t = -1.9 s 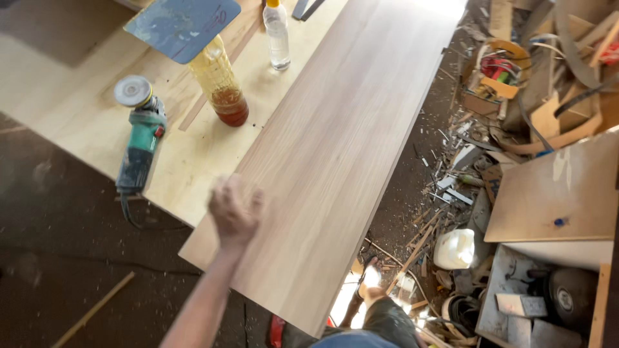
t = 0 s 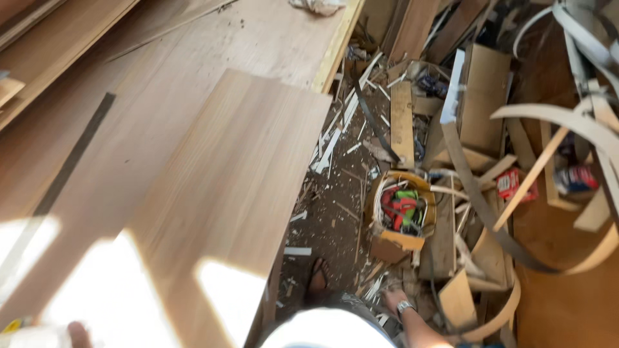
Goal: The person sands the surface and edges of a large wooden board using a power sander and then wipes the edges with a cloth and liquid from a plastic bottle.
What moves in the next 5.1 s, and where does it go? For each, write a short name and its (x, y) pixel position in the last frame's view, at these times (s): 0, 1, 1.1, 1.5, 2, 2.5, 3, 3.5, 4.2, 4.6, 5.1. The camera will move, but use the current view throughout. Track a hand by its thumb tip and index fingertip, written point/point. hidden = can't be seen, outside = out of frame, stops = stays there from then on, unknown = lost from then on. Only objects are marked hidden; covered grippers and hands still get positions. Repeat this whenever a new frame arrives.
clear plastic bottle with yellow cap: (34, 337) outside outside outside outside outside (562, 112) outside hidden hidden hidden
stained white cloth rag: (317, 5) (317, 5) (317, 5) (317, 5) (333, 27) (329, 115) (333, 243) outside outside outside outside
left hand: (176, 311)/(142, 332) (343, 44)/(325, 40) (352, 43)/(327, 38) (364, 32)/(346, 42) (393, 23)/(379, 32) (404, 74)/(381, 94) (425, 192)/(407, 216) outside outside outside unknown
right hand: (380, 289)/(382, 294) (361, 16)/(359, 14) (353, 16)/(349, 4) outside outside (380, 69)/(376, 77) (355, 209)/(355, 221) outside outside unknown

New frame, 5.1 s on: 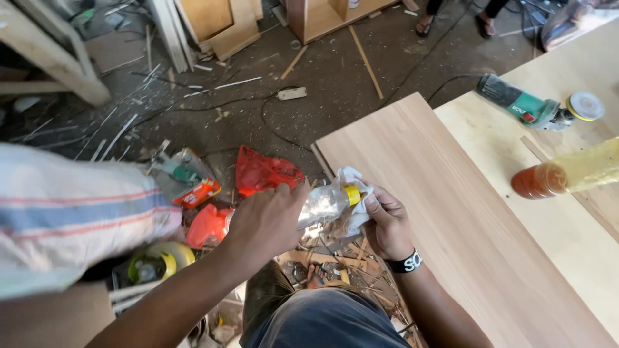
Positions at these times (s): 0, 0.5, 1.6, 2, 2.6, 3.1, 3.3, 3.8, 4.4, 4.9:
clear plastic bottle with yellow cap: (314, 208) (273, 102) (356, 47) (369, 71) (404, 41) (397, 46) (404, 44) (425, 39) (424, 51) (431, 52)
stained white cloth rag: (353, 203) (305, 122) (352, 81) (361, 107) (390, 102) (371, 112) (404, 95) (404, 99) (371, 128) (329, 138)
left hand: (304, 229)/(297, 205) (256, 104)/(264, 90) (346, 40)/(361, 35) (353, 71)/(376, 75) (391, 44)/(409, 46) (384, 52)/(402, 51) (391, 50)/(409, 49) (413, 44)/(430, 45) (409, 51)/(426, 57) (410, 55)/(432, 61)
right hand: (367, 195)/(361, 182) (318, 117)/(316, 113) (360, 88)/(363, 88) (359, 110)/(362, 111) (387, 99)/(391, 97) (365, 107)/(375, 106) (397, 93)/(406, 88) (400, 97)/(402, 94) (363, 121)/(374, 123) (330, 135)/(335, 134)

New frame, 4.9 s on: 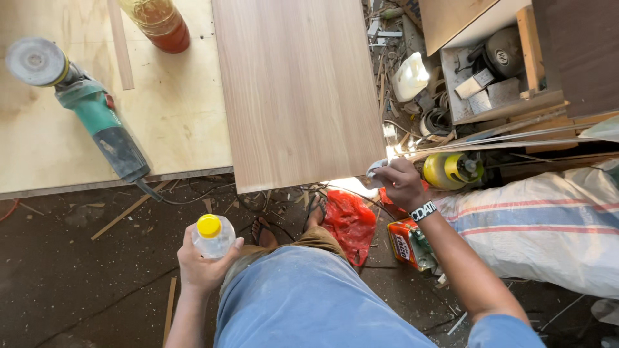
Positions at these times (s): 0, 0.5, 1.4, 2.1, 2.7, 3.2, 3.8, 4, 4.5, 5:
clear plastic bottle with yellow cap: (213, 237) (253, 211) (281, 209) (226, 236) (175, 264) (158, 280) (155, 291) (155, 296) (160, 289) (224, 225)
stained white cloth rag: (377, 171) (376, 171) (382, 172) (273, 187) (260, 191) (264, 191) (226, 198) (252, 196) (267, 201) (313, 187)
left hand: (245, 242)/(217, 224) (281, 219)/(255, 201) (305, 220)/(280, 200) (256, 240)/(230, 221) (210, 262)/(182, 249) (196, 275)/(166, 265) (194, 281)/(162, 275) (194, 285)/(163, 276) (200, 281)/(168, 270) (257, 230)/(231, 207)
right hand: (373, 176)/(369, 174) (372, 180)/(370, 181) (379, 177)/(378, 173) (263, 194)/(256, 196) (268, 193)/(262, 194) (267, 197)/(260, 197) (232, 202)/(231, 203) (255, 195)/(255, 195) (283, 192)/(275, 194) (345, 177)/(341, 184)

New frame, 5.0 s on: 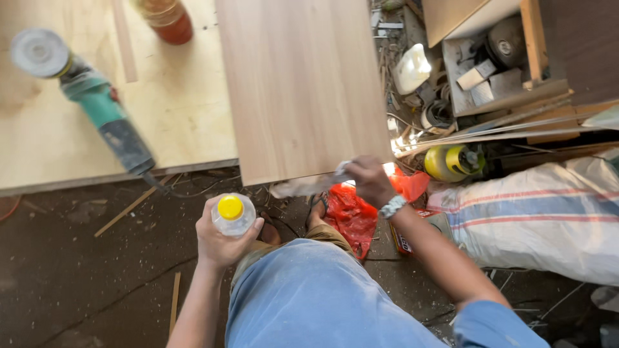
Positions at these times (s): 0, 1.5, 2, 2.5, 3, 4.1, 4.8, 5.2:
clear plastic bottle with yellow cap: (233, 216) (298, 122) stops
stained white cloth rag: (319, 181) (384, 180) (377, 131) (377, 149) (398, 176) (379, 147) (368, 24) (388, 82)
left hand: (265, 222)/(240, 199) (406, 166)/(398, 160) (389, 175)/(385, 159) (379, 163)/(371, 149) (382, 159)/(372, 145) (397, 181)/(388, 173) (385, 113)/(353, 118) (389, 128)/(351, 132)
right hand: (351, 171)/(346, 178) (396, 177)/(395, 173) (379, 120)/(379, 119) (378, 131)/(380, 132) (406, 163)/(406, 161) (376, 120)/(381, 123) (365, 27)/(369, 33) (380, 72)/(387, 72)

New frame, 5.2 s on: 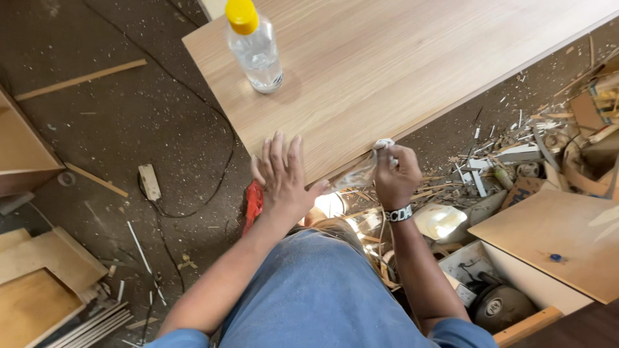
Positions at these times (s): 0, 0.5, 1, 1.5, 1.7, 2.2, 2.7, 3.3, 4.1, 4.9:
clear plastic bottle with yellow cap: (255, 49) (255, 49) (255, 49) (255, 49) (255, 49) (255, 49) (255, 49) (255, 49) (283, 64) outside
stained white cloth rag: (372, 160) (342, 175) (308, 184) (282, 195) (299, 185) (309, 186) (435, 121) (399, 142) (509, 89) outside
left hand: (326, 187)/(298, 140) (290, 207)/(257, 182) (264, 222)/(252, 208) (251, 231)/(243, 215) (252, 237)/(243, 219) (261, 206)/(260, 197) (271, 176)/(269, 173) (264, 176)/(258, 174) (266, 65)/(250, 70) outside
right hand: (380, 148)/(383, 154) (338, 174)/(340, 180) (301, 193)/(291, 192) (284, 204)/(283, 201) (299, 196)/(303, 190) (323, 186)/(318, 176) (456, 111)/(453, 109) (437, 119)/(424, 117) (578, 53)/(564, 49) outside

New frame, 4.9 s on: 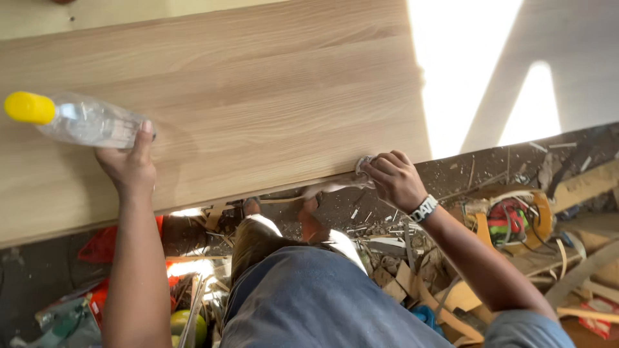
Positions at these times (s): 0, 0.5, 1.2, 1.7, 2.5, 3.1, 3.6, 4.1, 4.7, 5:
clear plastic bottle with yellow cap: (85, 121) (86, 120) (85, 117) (117, 128) stops
stained white cloth rag: (350, 176) (342, 174) (305, 181) (311, 188) (353, 181) (387, 201) (401, 190) (377, 177) (334, 161) (324, 168)
left hand: (148, 124)/(114, 112) (147, 124)/(111, 113) (145, 123)/(79, 128) (126, 169)/(75, 153) (263, 195)/(262, 187) (366, 173)/(362, 158) (350, 165)/(346, 154) (300, 176)/(297, 159) (238, 191)/(228, 172) (190, 197)/(182, 184)
right hand: (371, 169)/(361, 168) (355, 181)/(350, 182) (315, 190)/(306, 187) (277, 194)/(269, 189) (353, 190)/(347, 178) (409, 206)/(413, 198) (411, 197)/(418, 188) (383, 180)/(393, 170) (338, 159)/(332, 162) (326, 170)/(321, 173)

